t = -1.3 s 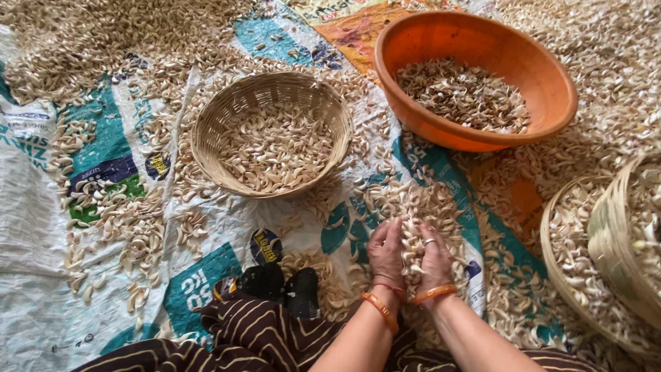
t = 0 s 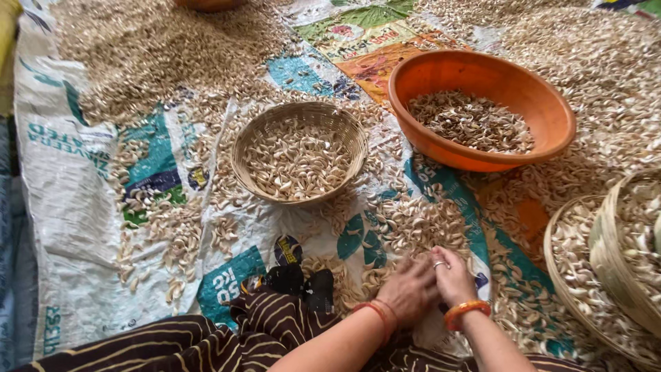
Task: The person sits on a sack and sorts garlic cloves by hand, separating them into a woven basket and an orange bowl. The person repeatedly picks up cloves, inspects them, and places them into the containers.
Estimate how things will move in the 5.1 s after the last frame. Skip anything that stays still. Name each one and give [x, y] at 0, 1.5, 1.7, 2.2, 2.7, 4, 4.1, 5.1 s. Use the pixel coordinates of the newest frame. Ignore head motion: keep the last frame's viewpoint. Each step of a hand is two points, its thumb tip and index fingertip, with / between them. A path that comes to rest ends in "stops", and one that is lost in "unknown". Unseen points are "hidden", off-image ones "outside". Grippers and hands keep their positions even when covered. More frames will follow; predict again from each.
small woven basket: [299, 153] [349, 197] stops
left hand: [433, 300]/[444, 284] [370, 180]/[372, 179] [370, 183]/[368, 181] [336, 181]/[339, 181] [351, 200]/[350, 199] [326, 168]/[330, 164] [327, 172]/[328, 170] [373, 201]/[372, 202]
right hand: [436, 253]/[437, 249] [418, 223]/[431, 205] [417, 224]/[432, 206] [417, 225]/[431, 208] [417, 225]/[431, 208] [418, 225]/[429, 209] [418, 224]/[429, 209] [416, 223]/[428, 204]

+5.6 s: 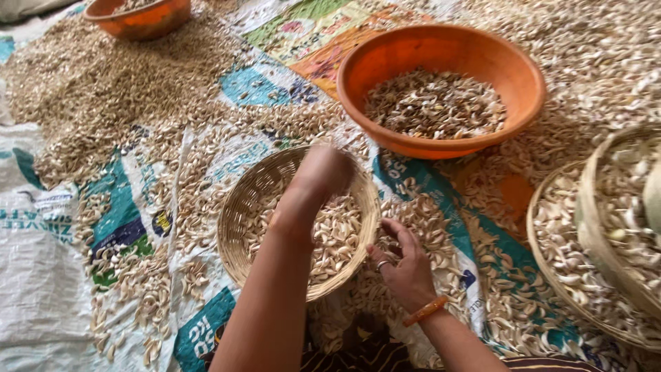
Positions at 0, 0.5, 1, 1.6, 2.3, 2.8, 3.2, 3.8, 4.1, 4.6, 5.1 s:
small woven basket: [299, 222] [299, 223] [264, 182] stops
left hand: [347, 159]/[347, 167] [392, 260]/[400, 236] [404, 312]/[415, 281] [365, 249]/[360, 237] [347, 221]/[349, 214] [369, 220]/[373, 219] [350, 220]/[356, 210] [355, 228]/[362, 217] [356, 217]/[359, 214] [362, 199]/[364, 203] [375, 241]/[339, 217]
right hand: [368, 246]/[382, 218] [417, 236]/[414, 216] [434, 226]/[434, 215] [426, 227]/[428, 219] [412, 231]/[412, 222] [412, 233]/[413, 224] [414, 233]/[411, 224] [411, 234]/[410, 226] [412, 233]/[409, 226] [410, 232]/[408, 223] [427, 222]/[434, 214]

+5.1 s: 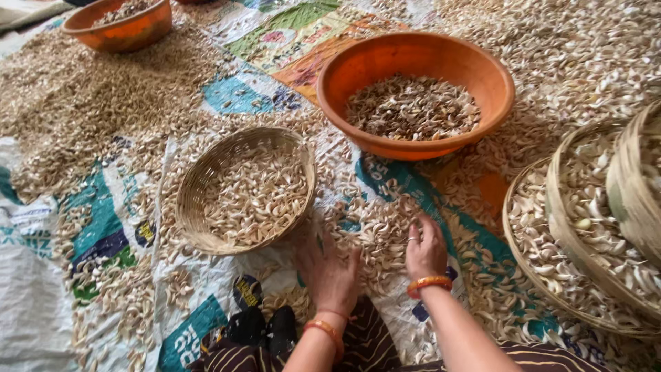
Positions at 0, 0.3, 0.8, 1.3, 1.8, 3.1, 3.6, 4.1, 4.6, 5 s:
small woven basket: [246, 190] [246, 190] [246, 190] [246, 190] [246, 190] [246, 190] [246, 190] [261, 190] [169, 173] [115, 218]
handful of garlic cloves: hidden hidden [372, 259] [260, 191] hidden hidden hidden hidden hidden hidden
handful of garlic cloves: hidden hidden hidden hidden hidden [379, 315] [316, 224] hidden hidden hidden
left hand: [363, 245]/[327, 222] [367, 245]/[335, 219] [355, 234]/[362, 234] [214, 178]/[215, 179] [375, 268]/[340, 230] [355, 288]/[365, 289] [277, 195]/[287, 198] [215, 222]/[183, 226] [128, 236]/[101, 252] [197, 218]/[182, 221]
right hand: [414, 224]/[421, 216] [390, 227]/[401, 209] [382, 234]/[375, 231] [265, 151]/[266, 143] [385, 242]/[414, 213] [390, 290]/[379, 286] [330, 194]/[308, 193] [318, 203]/[336, 193] [225, 179]/[234, 170] [171, 201]/[185, 195]

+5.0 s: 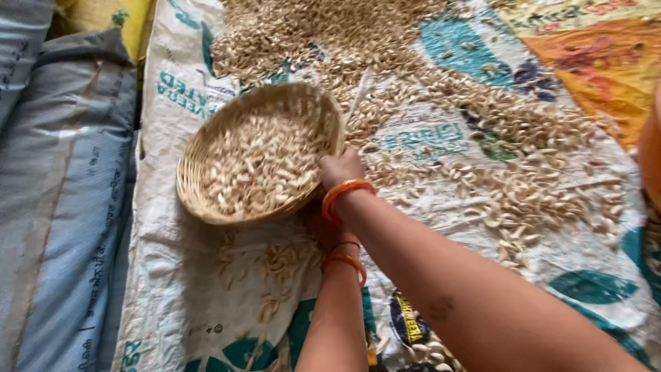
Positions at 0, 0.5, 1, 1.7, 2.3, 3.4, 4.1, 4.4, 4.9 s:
small woven basket: [260, 153] [258, 182] stops
left hand: [342, 189]/[321, 182] [431, 239]/[388, 203] [401, 115]/[370, 102] [399, 81]/[368, 73] [489, 121]/[485, 120] [610, 335]/[593, 286] [642, 365]/outside outside/[657, 360] [643, 343]/outside
right hand: [325, 156]/[339, 153] [354, 198]/[365, 180] [518, 170]/[564, 132] [523, 109]/[556, 92] [508, 122]/[501, 119] [581, 359]/[596, 300] outside/[660, 357] outside outside

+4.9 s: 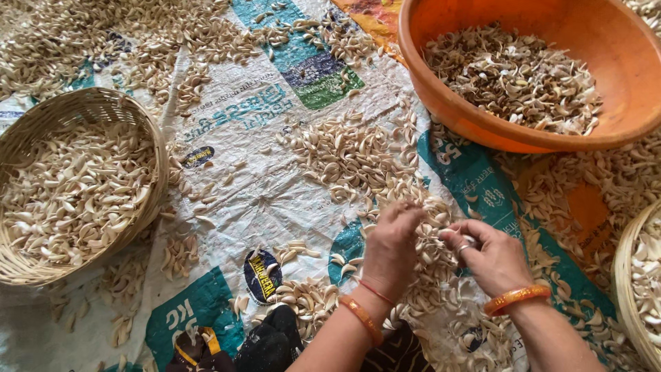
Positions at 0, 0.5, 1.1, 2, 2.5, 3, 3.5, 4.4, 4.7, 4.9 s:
left hand: [413, 224]/[422, 212] [385, 217]/[392, 211] [373, 260]/[379, 257] [373, 227]/[367, 225] [396, 250]/[397, 248] [384, 235]/[381, 231] [358, 290]/[358, 284] [354, 267]/[356, 263] [350, 269]/[355, 271] [348, 265]/[353, 267]
right hand: [448, 237]/[450, 232] [455, 236]/[450, 224] [423, 270]/[424, 262] [432, 255]/[420, 244] [438, 248]/[427, 239] [439, 242]/[435, 236] [443, 242]/[440, 239] [432, 252]/[438, 249] [448, 243]/[459, 234] [434, 275]/[437, 260]

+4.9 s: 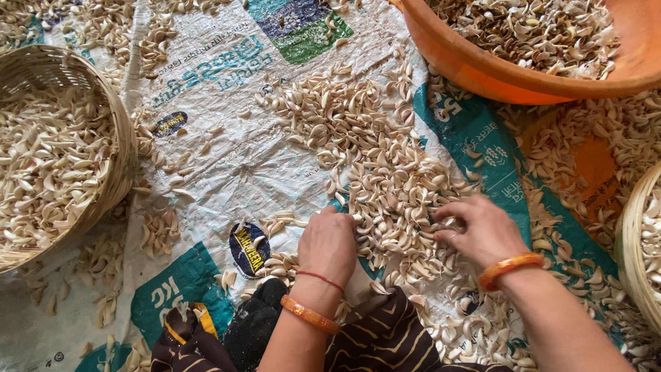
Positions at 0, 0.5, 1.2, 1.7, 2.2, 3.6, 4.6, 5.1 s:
left hand: [346, 232]/[351, 234] [364, 228]/[363, 227] [414, 239]/[418, 237] [427, 251]/[428, 249] [421, 243]/[419, 244] [350, 235]/[343, 204] [428, 177]/[427, 173] [455, 190]/[454, 184]
right hand: [437, 239]/[441, 223] [453, 207]/[452, 202] [447, 260]/[452, 250] [459, 239]/[464, 238] [535, 185]/[547, 175] [382, 266]/[383, 255] [459, 195]/[468, 201] [468, 180]/[447, 194]

